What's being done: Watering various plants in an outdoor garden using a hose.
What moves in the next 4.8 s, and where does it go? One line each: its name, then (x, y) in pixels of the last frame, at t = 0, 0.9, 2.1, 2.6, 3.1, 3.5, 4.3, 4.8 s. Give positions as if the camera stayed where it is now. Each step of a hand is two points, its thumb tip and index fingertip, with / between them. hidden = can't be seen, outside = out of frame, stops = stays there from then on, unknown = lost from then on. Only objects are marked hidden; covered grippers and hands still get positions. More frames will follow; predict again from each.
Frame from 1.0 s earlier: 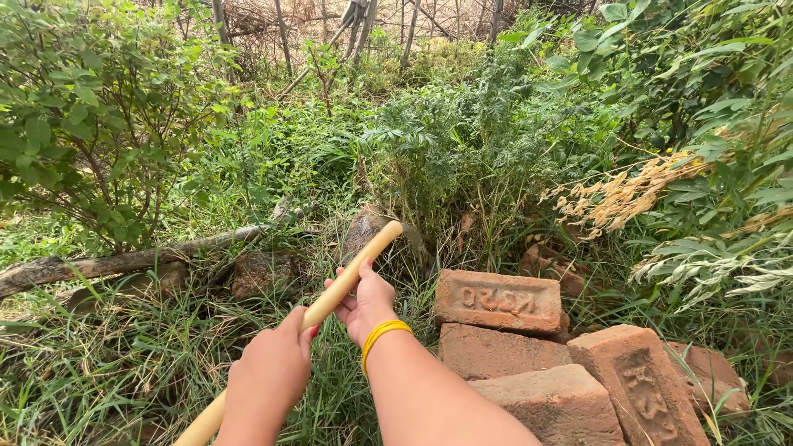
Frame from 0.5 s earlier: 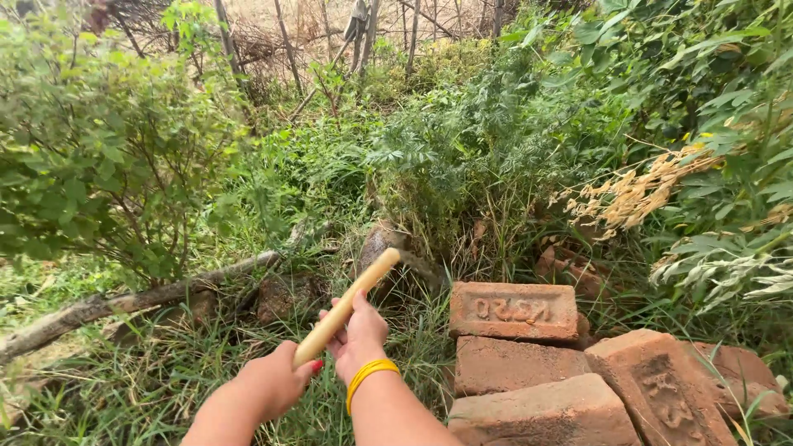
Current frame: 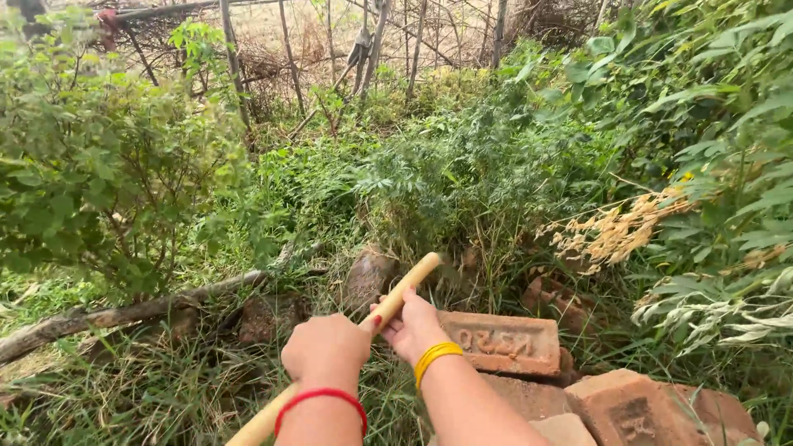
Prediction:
yellow garden hose: (369, 325) (346, 338) (343, 332) (338, 334) (337, 332) (352, 332) (359, 334) (347, 340)
left hand: (371, 320)/(339, 340) (341, 344)/(332, 340) (346, 339)/(328, 351) (338, 344)/(318, 358) (345, 335)/(325, 343) (358, 336)/(337, 348) (361, 339)/(340, 354) (351, 342)/(329, 360)
right hand: (411, 287)/(390, 294) (390, 306)/(380, 307) (384, 303)/(373, 299) (372, 302)/(355, 308) (386, 293)/(350, 307) (396, 290)/(365, 304) (400, 300)/(378, 306) (390, 304)/(365, 313)

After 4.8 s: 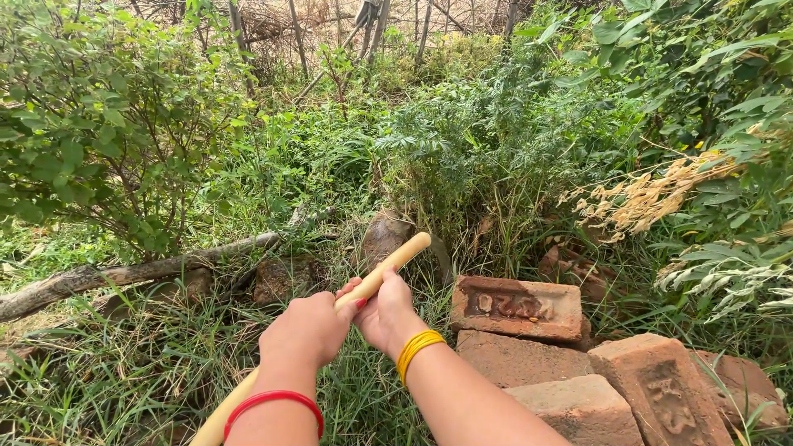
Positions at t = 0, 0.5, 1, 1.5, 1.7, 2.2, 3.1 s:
left hand: (354, 297)/(332, 315) (354, 300)/(333, 316) (356, 300)/(331, 316) (366, 314)/(334, 322) stops

